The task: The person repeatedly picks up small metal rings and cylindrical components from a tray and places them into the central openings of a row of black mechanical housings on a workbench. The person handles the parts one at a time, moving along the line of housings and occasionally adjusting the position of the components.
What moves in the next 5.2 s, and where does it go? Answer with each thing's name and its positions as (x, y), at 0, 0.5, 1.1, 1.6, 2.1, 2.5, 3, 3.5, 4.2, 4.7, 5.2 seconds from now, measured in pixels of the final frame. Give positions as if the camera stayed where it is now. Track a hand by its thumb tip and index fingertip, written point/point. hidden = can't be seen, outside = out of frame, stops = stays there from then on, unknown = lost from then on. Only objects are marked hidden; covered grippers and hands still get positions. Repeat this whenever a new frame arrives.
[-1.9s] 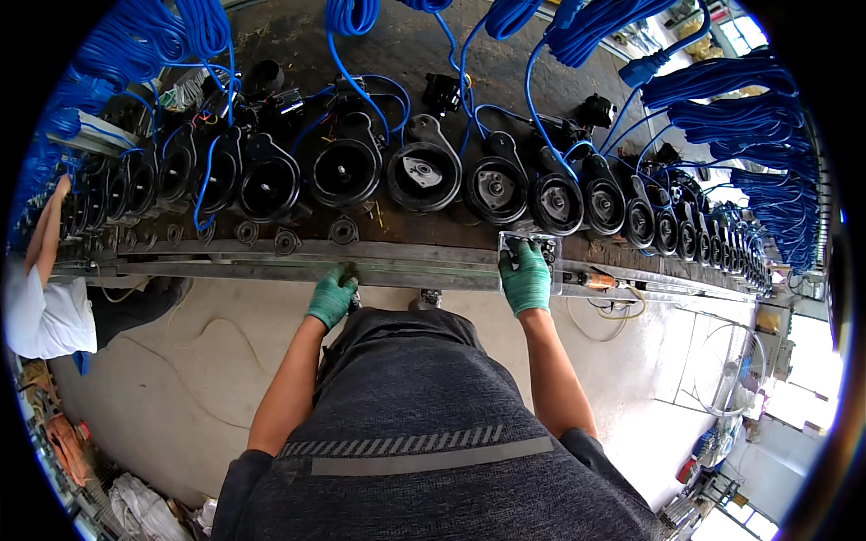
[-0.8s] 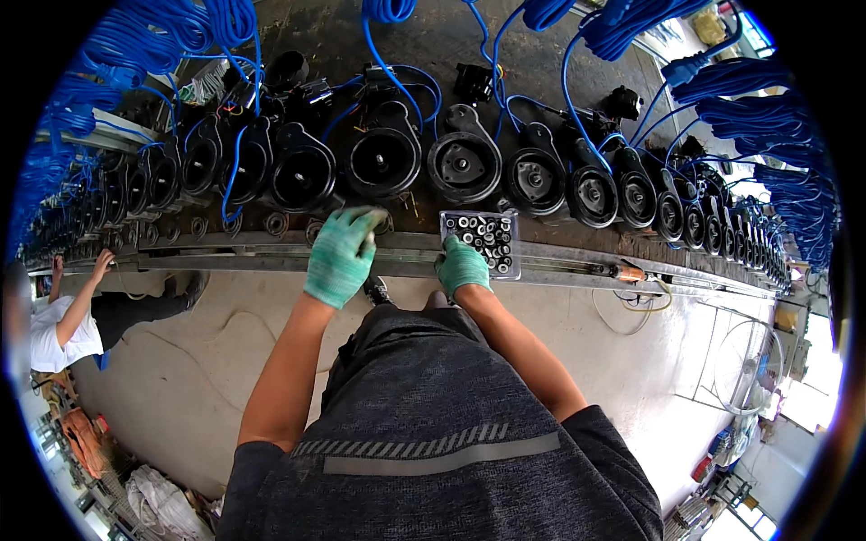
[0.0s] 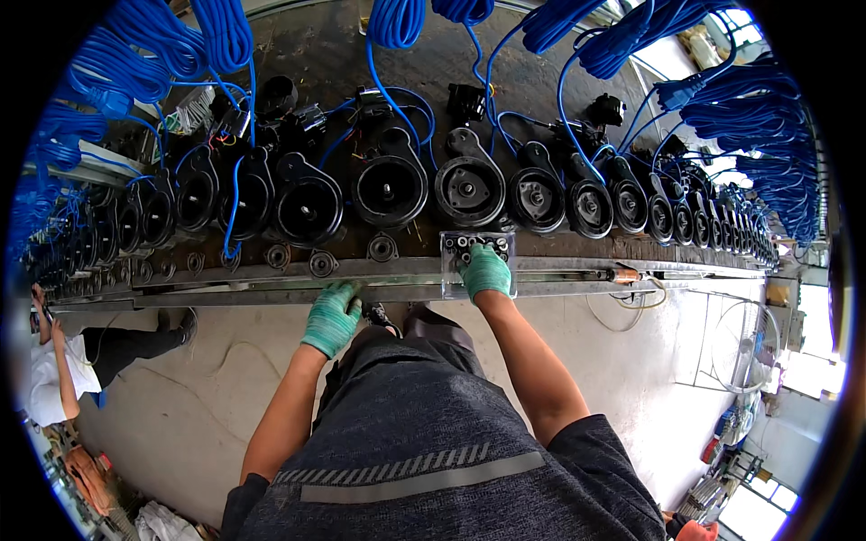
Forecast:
metal bearing flange plate: (382, 249) (382, 249) (386, 249) (388, 252) (389, 246) (385, 256) (414, 177) (392, 191) stops
left hand: (357, 302)/(359, 285) (362, 294)/(362, 274) (373, 279)/(373, 248) (373, 278)/(383, 250) (370, 266)/(376, 242) (364, 270)/(366, 239) (332, 280)/(333, 260) (319, 274)/(324, 255) (310, 287)/(310, 271) (312, 292)/(309, 275) (318, 281)/(318, 261)
right hand: (459, 262)/(473, 256) (434, 266)/(443, 257) (385, 255)/(395, 240) (395, 248)/(403, 236) (407, 248)/(416, 237) (399, 257)/(401, 250) (413, 192)/(404, 174) (390, 239)/(383, 217) (481, 283)/(485, 272) (481, 267)/(487, 265) (344, 273)/(344, 266)

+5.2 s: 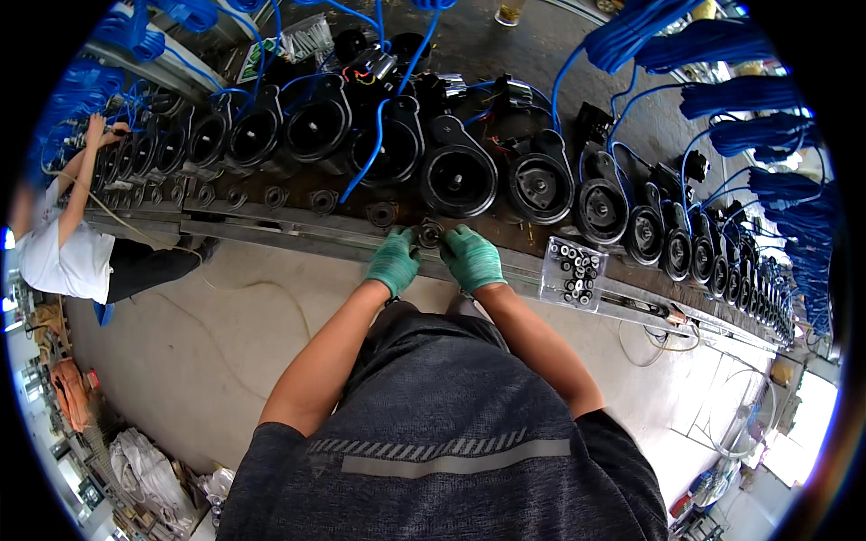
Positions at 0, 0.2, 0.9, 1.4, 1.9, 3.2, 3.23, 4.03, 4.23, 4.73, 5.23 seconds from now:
metal bearing flange plate: (430, 234) (426, 235) (431, 235) (430, 236) (425, 243) (460, 179) stops
metal bearing flange plate: (382, 214) (382, 214) (382, 214) (382, 214) (382, 214) (382, 214) (382, 214) (384, 213) (394, 217) (397, 219) (402, 218)
left hand: (412, 250)/(416, 229) (413, 253)/(423, 228) (413, 260)/(425, 236) (419, 258)/(426, 239) (406, 253)/(404, 223) (368, 254)/(369, 232) (367, 254)/(368, 233) (376, 228)/(376, 196) (375, 232)/(378, 201) (375, 243)/(380, 211) (380, 245)/(393, 217)
right hand: (446, 249)/(447, 241) (434, 246)/(435, 237) (437, 236)/(441, 225) (434, 236)/(449, 224) (441, 246)/(441, 240) (562, 277)/(569, 274) (561, 275)/(569, 272) (563, 265)/(572, 264) (563, 266)/(574, 268) (413, 222)/(416, 224) (410, 217)/(419, 222)

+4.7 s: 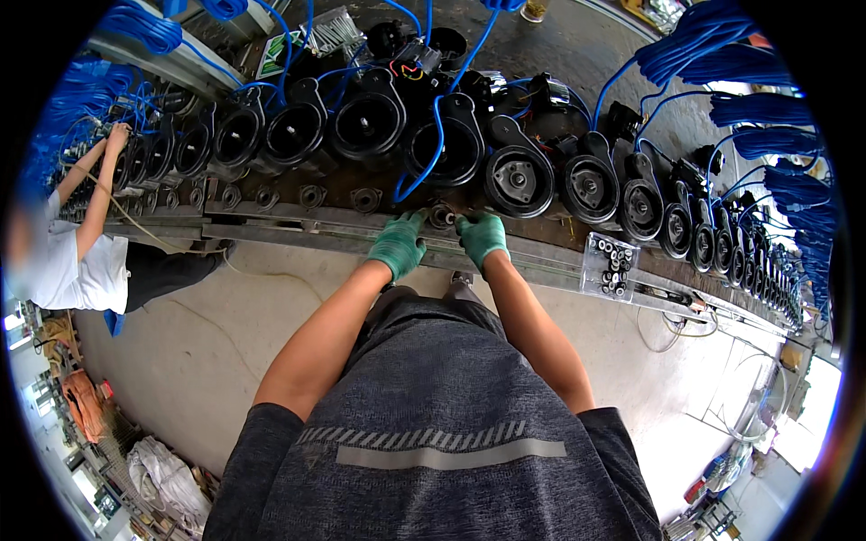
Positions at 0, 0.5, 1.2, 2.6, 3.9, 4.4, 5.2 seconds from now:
clear plastic tray of bearings: (609, 266) (609, 266) (609, 266) (609, 266) (610, 266) (507, 255) (459, 240)
metal bearing flange plate: (441, 216) (444, 215) (449, 211) (440, 146) stops
left hand: (419, 242)/(422, 209) (424, 244)/(435, 215) (425, 236)/(438, 219) (392, 200)/(380, 173) (388, 190)/(387, 166) (367, 234)/(368, 221) (372, 239)/(376, 226)
right hand: (456, 219)/(457, 221) (448, 214)/(455, 218) (449, 213)/(460, 216) (459, 166)/(459, 156) (576, 285)/(590, 283) (464, 275)/(469, 271) (470, 263)/(485, 254)

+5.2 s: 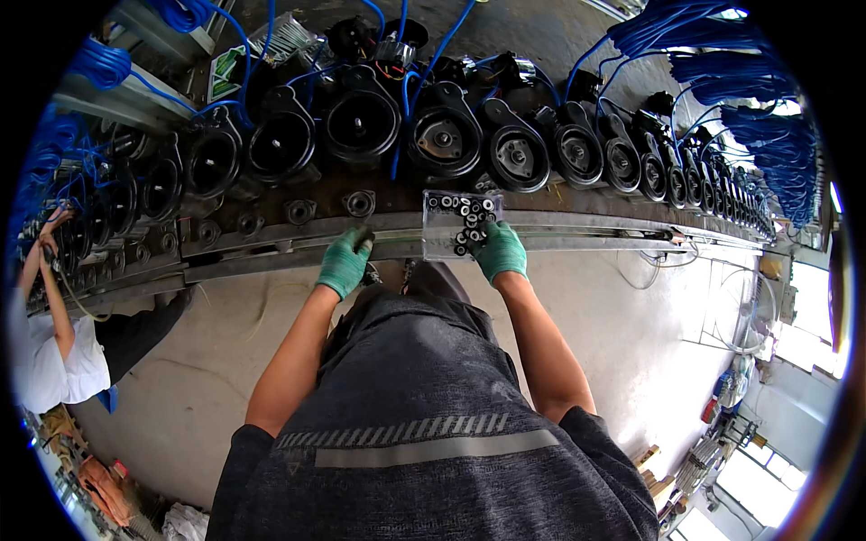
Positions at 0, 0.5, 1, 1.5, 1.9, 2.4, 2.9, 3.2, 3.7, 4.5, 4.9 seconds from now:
metal bearing flange plate: (359, 203) (359, 203) (359, 203) (359, 203) (358, 204) (362, 204) (366, 204) (364, 205) (361, 211) (357, 222) (354, 225)
left hand: (368, 242)/(368, 229) (361, 247)/(357, 235) (358, 242)/(355, 228) (341, 239)/(338, 218) (348, 240)/(347, 208) (351, 237)/(360, 209) (350, 224)/(360, 208) (354, 219)/(351, 198) (351, 216)/(336, 191) (364, 228)/(355, 211) (356, 234)/(349, 199)
right hand: (470, 245)/(482, 233) (466, 248)/(476, 235) (456, 240)/(466, 230) (371, 226)/(389, 216) (365, 213)/(378, 195) (375, 206)/(387, 199) (373, 200)/(389, 191) (383, 201)/(387, 185) (374, 198)/(373, 197) (376, 220)/(371, 217) (383, 221)/(374, 212)

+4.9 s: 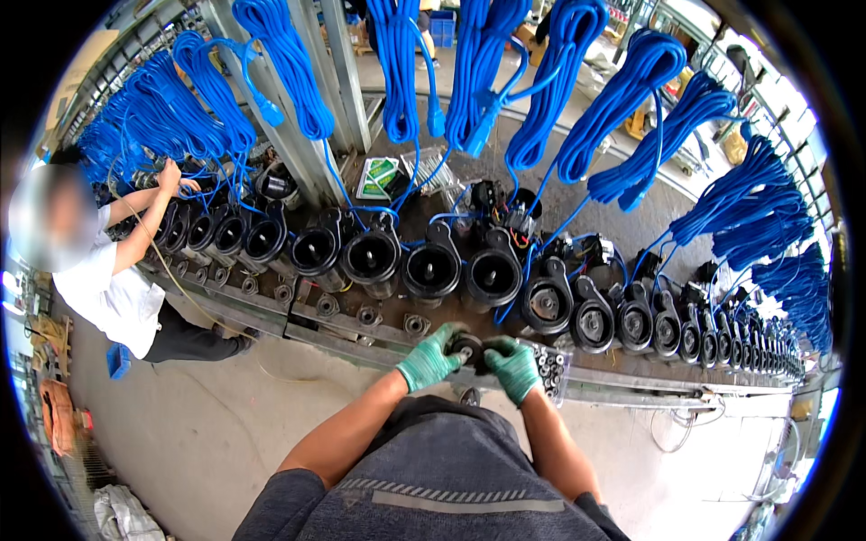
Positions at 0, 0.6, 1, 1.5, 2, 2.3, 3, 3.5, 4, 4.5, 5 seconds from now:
metal bearing flange plate: (464, 349) (494, 270) stops
left hand: (461, 356)/(463, 328) (401, 358)/(404, 343) (401, 357)/(405, 343) (409, 363)/(410, 357) (411, 360)/(411, 348) (414, 358)/(413, 345) (400, 338)/(396, 322) (407, 343)/(412, 327) (405, 346)/(417, 330) (407, 345)/(417, 333) (402, 343)/(406, 313)
right hand: (487, 352)/(481, 344) (501, 277)/(502, 270) (514, 329)/(507, 315) (528, 361)/(533, 354) (524, 358)/(534, 347) (535, 359)/(540, 348) (436, 338)/(437, 333) (424, 337)/(424, 327) (428, 330)/(437, 320) (428, 327)/(438, 314) (439, 332)/(438, 329)

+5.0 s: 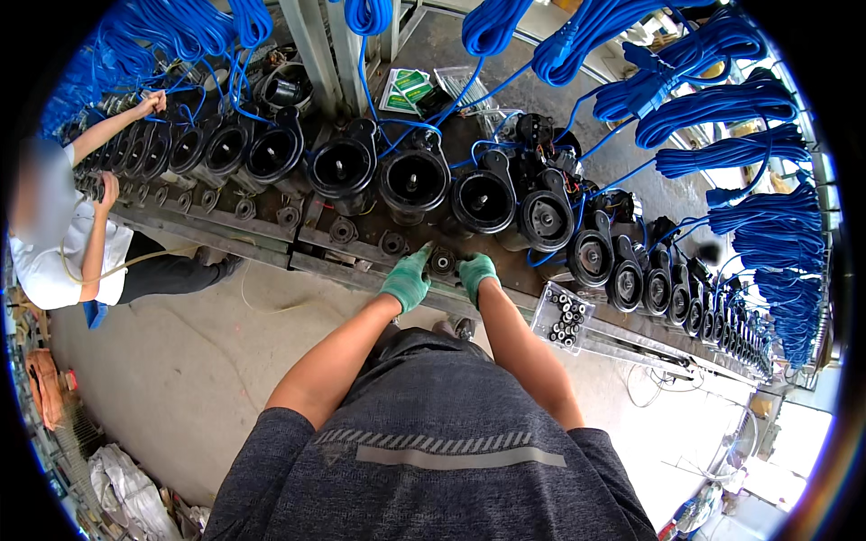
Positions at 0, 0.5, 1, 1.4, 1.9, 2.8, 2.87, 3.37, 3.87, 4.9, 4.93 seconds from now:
clear plastic tray of bearings: (562, 318) (562, 318) (562, 318) (562, 318) (521, 305) (477, 278) stops
metal bearing flange plate: (442, 262) (473, 232) (484, 193) stops
left hand: (425, 275)/(430, 241) (403, 276)/(408, 254) (400, 282)/(398, 264) (393, 280)/(391, 263) (388, 281)/(384, 267) (399, 289)/(400, 269) (399, 289)/(400, 269) (389, 279)/(391, 264) (382, 267)/(390, 245) stops
right hand: (458, 263)/(457, 259) (489, 245)/(487, 232) (492, 217)/(486, 201) (511, 289)/(509, 273) (541, 330)/(542, 325) (474, 296)/(468, 285) (473, 295)/(468, 285) (459, 289)/(461, 279) (412, 245)/(417, 244) stops

